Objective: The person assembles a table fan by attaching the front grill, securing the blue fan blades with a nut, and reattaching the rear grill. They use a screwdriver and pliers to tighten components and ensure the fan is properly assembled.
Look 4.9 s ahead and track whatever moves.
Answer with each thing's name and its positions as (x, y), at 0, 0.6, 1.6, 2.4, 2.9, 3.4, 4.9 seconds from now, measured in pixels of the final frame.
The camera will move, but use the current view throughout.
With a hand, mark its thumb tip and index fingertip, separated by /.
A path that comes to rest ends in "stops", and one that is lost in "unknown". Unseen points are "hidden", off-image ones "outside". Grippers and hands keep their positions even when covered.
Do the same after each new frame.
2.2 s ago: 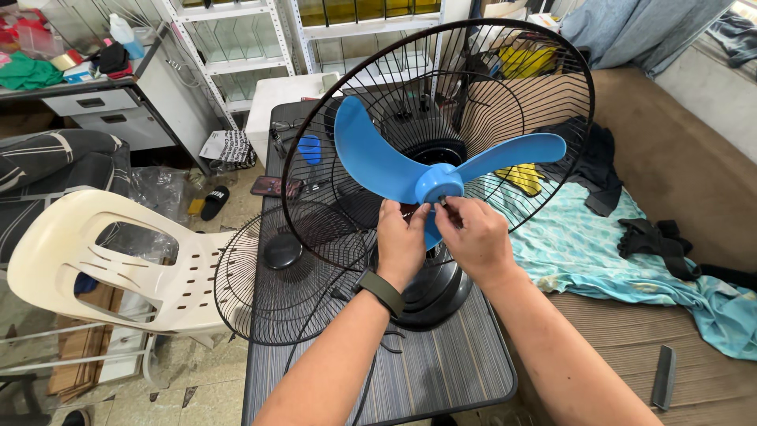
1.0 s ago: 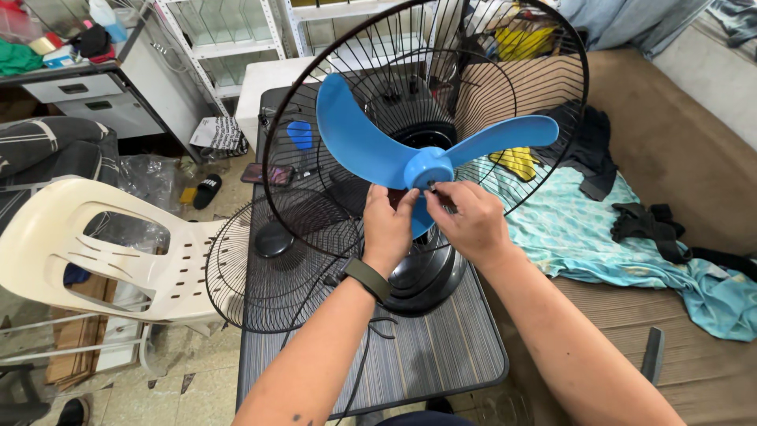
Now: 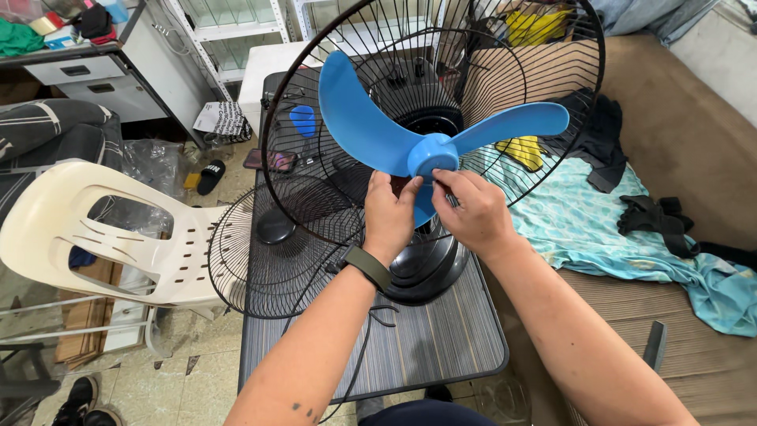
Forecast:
small metal nut: (434, 174) (438, 173) (438, 175) (439, 174) (437, 177) (433, 203) (250, 334)
left hand: (419, 179)/(404, 166) (418, 179)/(404, 166) (417, 177)/(404, 168) (419, 176)/(403, 169) (418, 178)/(403, 169) (413, 187)/(396, 173) (271, 359)/(258, 335)
right hand: (436, 186)/(436, 172) (432, 184)/(443, 171) (434, 184)/(439, 172) (433, 182)/(442, 171) (434, 186)/(439, 173) (430, 201)/(439, 192) (268, 340)/(270, 331)

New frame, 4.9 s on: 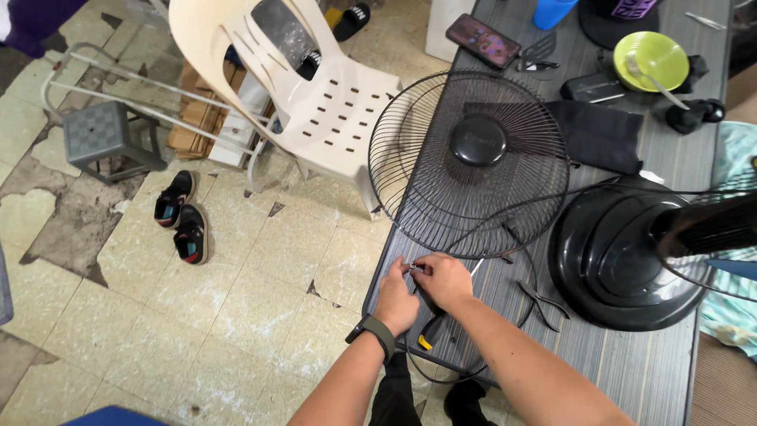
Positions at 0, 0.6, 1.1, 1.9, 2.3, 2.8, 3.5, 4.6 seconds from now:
small metal nut: (415, 269) (470, 308) (561, 372) stops
left hand: (409, 293)/(399, 256) (688, 317)/(703, 290) outside outside outside outside outside outside
right hand: (415, 273)/(418, 263) (674, 304)/(689, 289) outside outside outside outside outside outside

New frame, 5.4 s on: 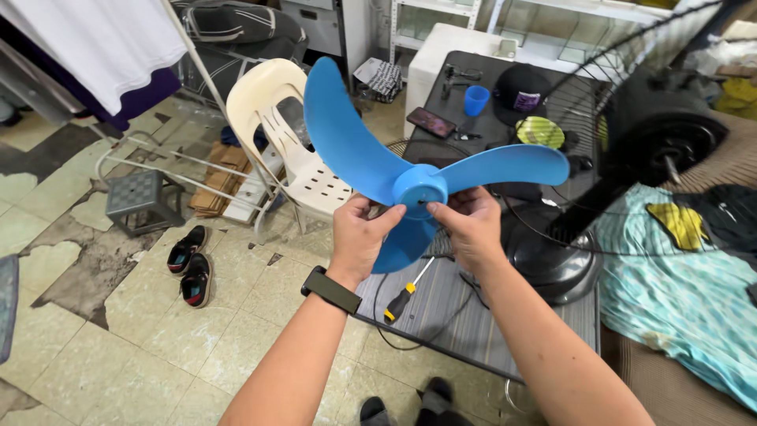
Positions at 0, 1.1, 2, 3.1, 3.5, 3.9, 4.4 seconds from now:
blue three-blade fan propeller: (420, 192) (405, 140) (426, 163) (442, 172) stops
black plastic grill lock ring: (668, 157) (668, 157) (668, 157) (668, 157) (668, 157) (668, 157) (684, 162)
left hand: (402, 209)/(398, 195) (394, 144)/(390, 137) (418, 165)/(411, 167) (448, 132)/(440, 124) (588, 148)/(582, 76) (658, 137)/(683, 103) (677, 155)/(710, 130)
right hand: (431, 206)/(443, 185) (416, 150)/(419, 151) (435, 163)/(442, 173) (445, 159)/(456, 152) (494, 205)/(488, 185) (648, 205)/(676, 193) (659, 172)/(718, 152)

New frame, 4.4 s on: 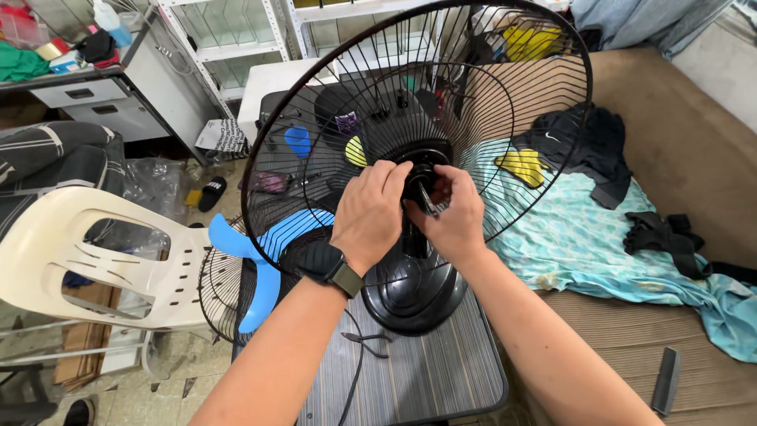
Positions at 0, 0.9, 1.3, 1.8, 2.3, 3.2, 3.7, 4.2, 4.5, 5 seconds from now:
left hand: (398, 195)/(408, 162) (409, 195)/(414, 167) (411, 194)/(413, 168) (411, 191)/(415, 168) (413, 189)/(422, 167) (414, 41)/outside (407, 47)/outside (400, 52)/(430, 1) (402, 53)/(436, 1) (412, 203)/(432, 162)
right hand: (408, 202)/(439, 166) (413, 198)/(448, 169) (414, 197)/(449, 170) (412, 197)/(449, 169) (412, 188)/(455, 167) (416, 175)/(453, 169) (414, 174)/(449, 173) (416, 193)/(446, 169) (427, 199)/(441, 165) (407, 189)/(443, 175)

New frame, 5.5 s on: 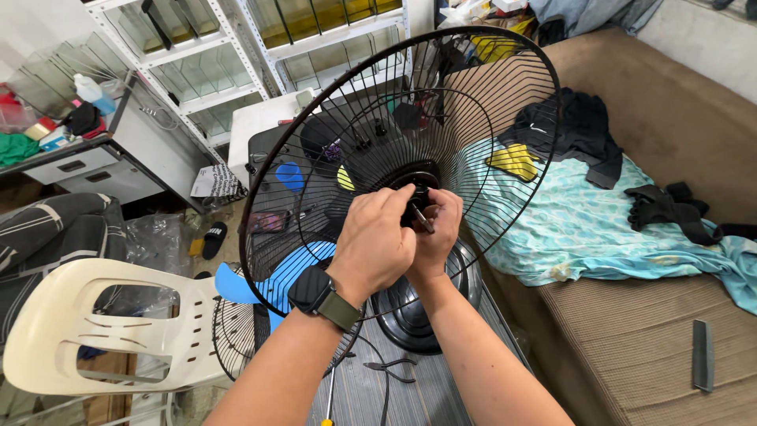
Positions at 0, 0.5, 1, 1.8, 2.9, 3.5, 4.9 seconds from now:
left hand: (403, 227)/(408, 183) (403, 223)/(412, 184) (392, 229)/(401, 184) (383, 242)/(389, 204) (387, 219)/(389, 198) (379, 235)/(376, 208) (384, 225)/(396, 176)
right hand: (405, 210)/(428, 193) (397, 205)/(428, 188) (402, 219)/(411, 190) (412, 223)/(411, 191) (389, 214)/(420, 192) (397, 225)/(430, 182) (396, 201)/(429, 191)

